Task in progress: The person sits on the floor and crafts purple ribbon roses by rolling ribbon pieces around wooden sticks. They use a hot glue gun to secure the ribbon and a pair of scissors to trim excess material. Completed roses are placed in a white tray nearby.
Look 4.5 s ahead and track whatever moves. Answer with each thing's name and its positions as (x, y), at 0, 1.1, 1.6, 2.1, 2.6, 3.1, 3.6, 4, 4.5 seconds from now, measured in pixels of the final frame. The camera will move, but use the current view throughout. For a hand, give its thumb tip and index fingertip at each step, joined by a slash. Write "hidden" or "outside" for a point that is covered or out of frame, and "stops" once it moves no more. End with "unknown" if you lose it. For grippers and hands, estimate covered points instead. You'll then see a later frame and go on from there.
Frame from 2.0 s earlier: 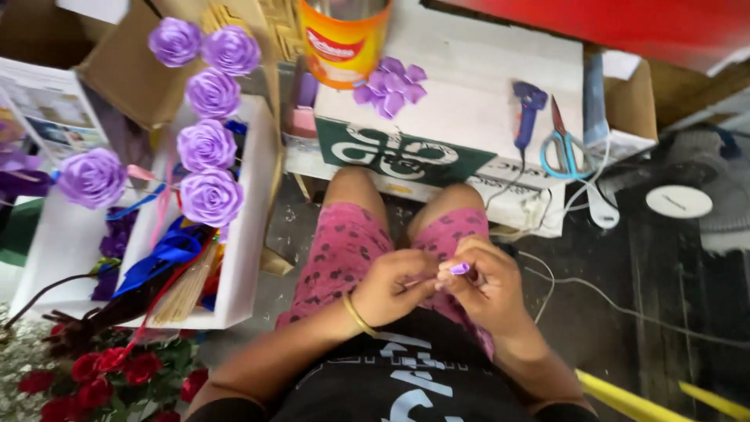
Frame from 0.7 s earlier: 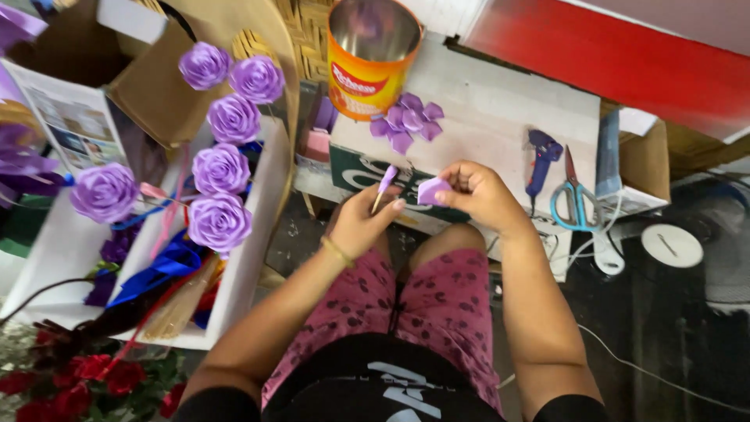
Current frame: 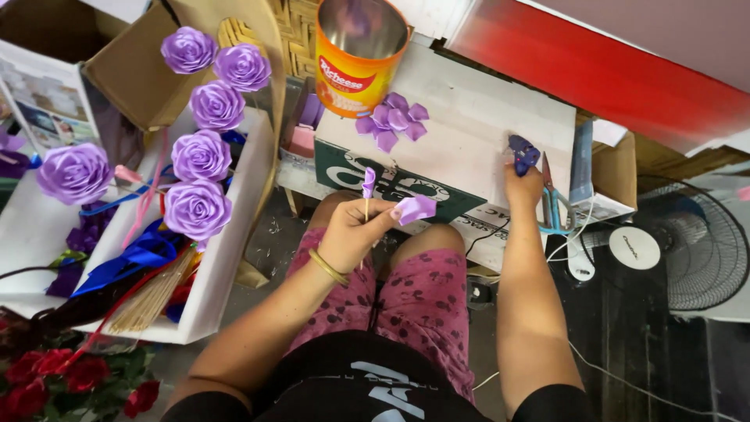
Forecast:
purple ribbon rosebud on wooden stick: (368, 185) (355, 188) (355, 189) (350, 187) (359, 198) (405, 231) (429, 345) (433, 351) (442, 349)
purple ribbon petal: (415, 210) (404, 201) (404, 201) (401, 202) (404, 225) (434, 269) (468, 350) (464, 356) (471, 367)
blue hot glue gun: (523, 157) (458, 255) (465, 252) (466, 244) (525, 156) (515, 173) stops
left hand: (400, 213)/(404, 206) (387, 209)/(390, 201) (387, 209)/(390, 202) (383, 208)/(387, 201) (390, 224)/(395, 220) (414, 272)/(418, 268) (403, 362)/(424, 361) (405, 368)/(424, 338) (413, 364)/(430, 337)
right hand: (507, 162)/(517, 170) (450, 268)/(454, 269) (457, 264)/(463, 265) (454, 256)/(462, 254) (516, 158)/(515, 175) (454, 267)/(453, 254) (469, 355)/(472, 362) (466, 365)/(466, 380) (468, 376)/(460, 377)

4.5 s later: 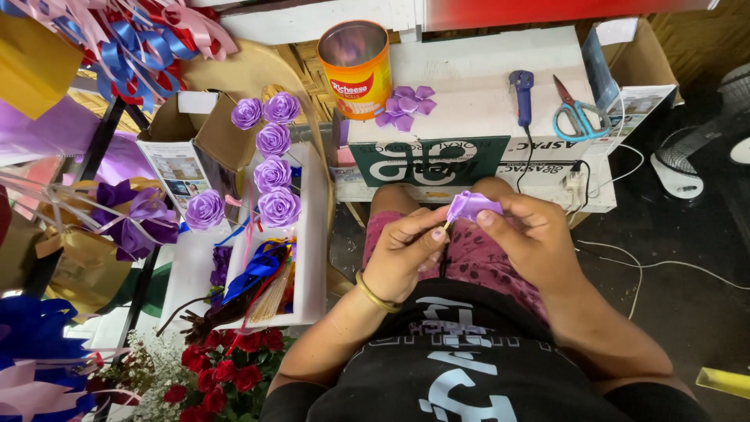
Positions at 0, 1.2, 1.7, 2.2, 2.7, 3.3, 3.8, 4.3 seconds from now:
purple ribbon rosebud on wooden stick: (456, 209) (464, 196) (468, 202) (461, 206) (479, 208) (474, 217) (471, 222) (471, 225)
purple ribbon petal: (478, 207) (473, 198) (476, 205) (470, 209) (490, 210) (486, 220) (483, 225) (483, 228)
left hand: (442, 232)/(449, 209) (440, 222)/(445, 201) (448, 226)/(453, 208) (454, 228)/(444, 199) (425, 260)/(404, 219) (412, 275)/(379, 243) (412, 275)/(382, 245) unknown
right hand: (478, 214)/(474, 220) (468, 217)/(465, 225) (445, 216)/(469, 230) (448, 213)/(469, 228) (464, 219)/(485, 233) (457, 231)/(478, 241) (454, 235)/(472, 241) (456, 239)/(475, 245)

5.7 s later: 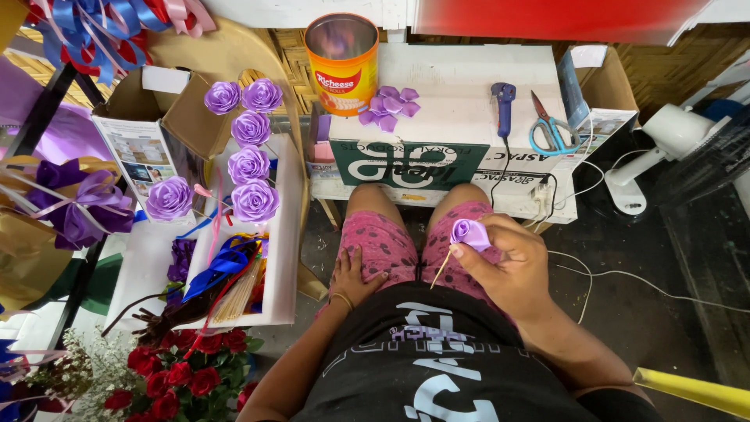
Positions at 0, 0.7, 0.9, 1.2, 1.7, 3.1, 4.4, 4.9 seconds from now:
purple ribbon petal: (475, 236) (476, 236) (475, 236) (474, 236) (475, 237) (487, 227) (478, 242) (481, 241)
right hand: (449, 246)/(468, 253) (448, 246)/(467, 253) (447, 246)/(465, 253) (447, 246)/(466, 254) (448, 246)/(468, 255) (463, 236)/(470, 233) (452, 249)/(474, 258) (455, 247)/(474, 258)

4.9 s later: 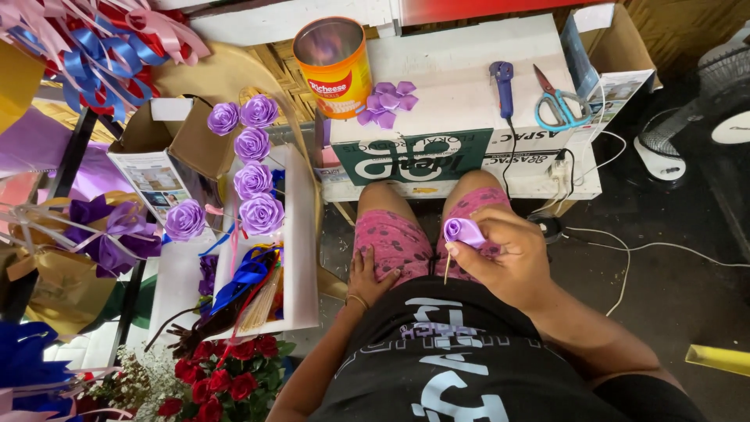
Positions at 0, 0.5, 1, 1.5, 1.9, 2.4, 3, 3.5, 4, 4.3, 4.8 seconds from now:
purple ribbon rosebud on wooden stick: (456, 231) (454, 231) (454, 231) (455, 231) (455, 231) (455, 232) (455, 231) (457, 230) (462, 211) (430, 155) (413, 127)
purple ribbon petal: (469, 233) (468, 233) (468, 233) (469, 233) (469, 233) (469, 234) (469, 233) (471, 232) (470, 212) (437, 155) (418, 124)
left hand: (401, 273)/(371, 245) (401, 273)/(370, 244) (400, 273)/(370, 244) (400, 274)/(370, 244) (400, 274)/(370, 245) (400, 273)/(370, 244) (400, 273)/(370, 244) (401, 270)/(374, 243) (445, 224)/(449, 204) (417, 167)/(421, 156) (404, 142)/(410, 133)
right hand: (443, 242)/(465, 251) (444, 242)/(465, 252) (445, 242)/(466, 251) (446, 243)/(465, 250) (446, 242)/(466, 251) (446, 243)/(468, 250) (446, 242)/(468, 249) (447, 242)/(470, 248) (446, 219)/(457, 221) (479, 150)/(486, 134) (500, 89)/(511, 90)

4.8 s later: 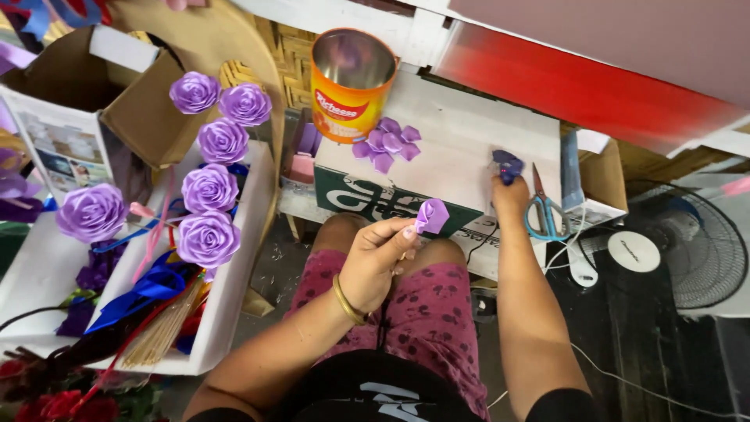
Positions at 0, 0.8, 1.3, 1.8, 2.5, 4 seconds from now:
purple ribbon rosebud on wooden stick: (428, 217) (417, 211) (414, 210) (419, 214) (438, 253) (455, 280)
purple ribbon petal: (435, 217) (424, 211) (421, 209) (426, 215) (445, 256) (459, 281)
blue hot glue gun: (507, 168) (487, 274) (489, 272) (530, 179) (513, 185) (513, 185)
left hand: (412, 230)/(421, 221) (403, 228)/(413, 221) (400, 227)/(411, 219) (403, 230)/(414, 221) (417, 259)/(426, 262) (438, 285)/(444, 275)
right hand: (496, 175)/(504, 179) (474, 291)/(486, 288) (477, 288)/(488, 284) (521, 194)/(518, 199) (473, 243)/(484, 232) (442, 290)/(448, 267)

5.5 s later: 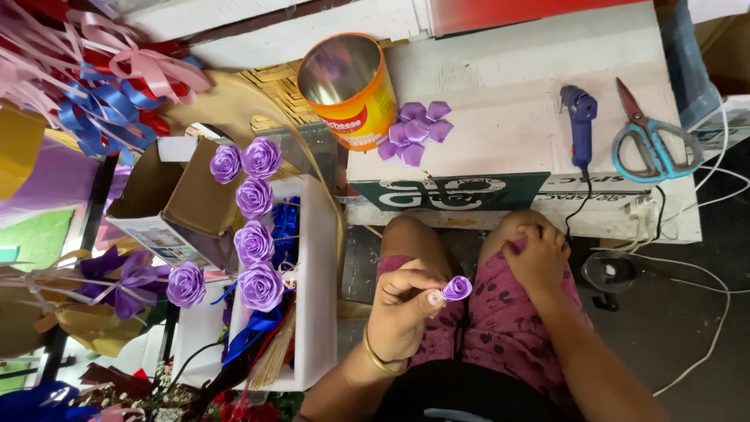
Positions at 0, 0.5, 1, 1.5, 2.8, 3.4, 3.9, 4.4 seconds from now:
purple ribbon rosebud on wooden stick: (456, 288) (459, 295) (459, 293) (461, 293) (463, 294) (457, 287) (430, 278) (421, 275)
purple ribbon petal: (458, 290) (461, 296) (461, 294) (463, 294) (465, 295) (459, 288) (431, 279) (422, 276)
left hand: (444, 295)/(443, 289) (446, 301)/(445, 298) (445, 298)/(443, 297) (446, 298)/(446, 294) (447, 300)/(445, 296) (441, 295)/(440, 295) (426, 293)/(433, 286) (415, 290)/(414, 286)
right hand: (507, 244)/(520, 232) (501, 240)/(539, 213) (490, 237)/(532, 213) (491, 233)/(532, 214) (491, 234)/(532, 214) (491, 233)/(533, 214) (503, 221)/(531, 209) (637, 136)/(676, 130)

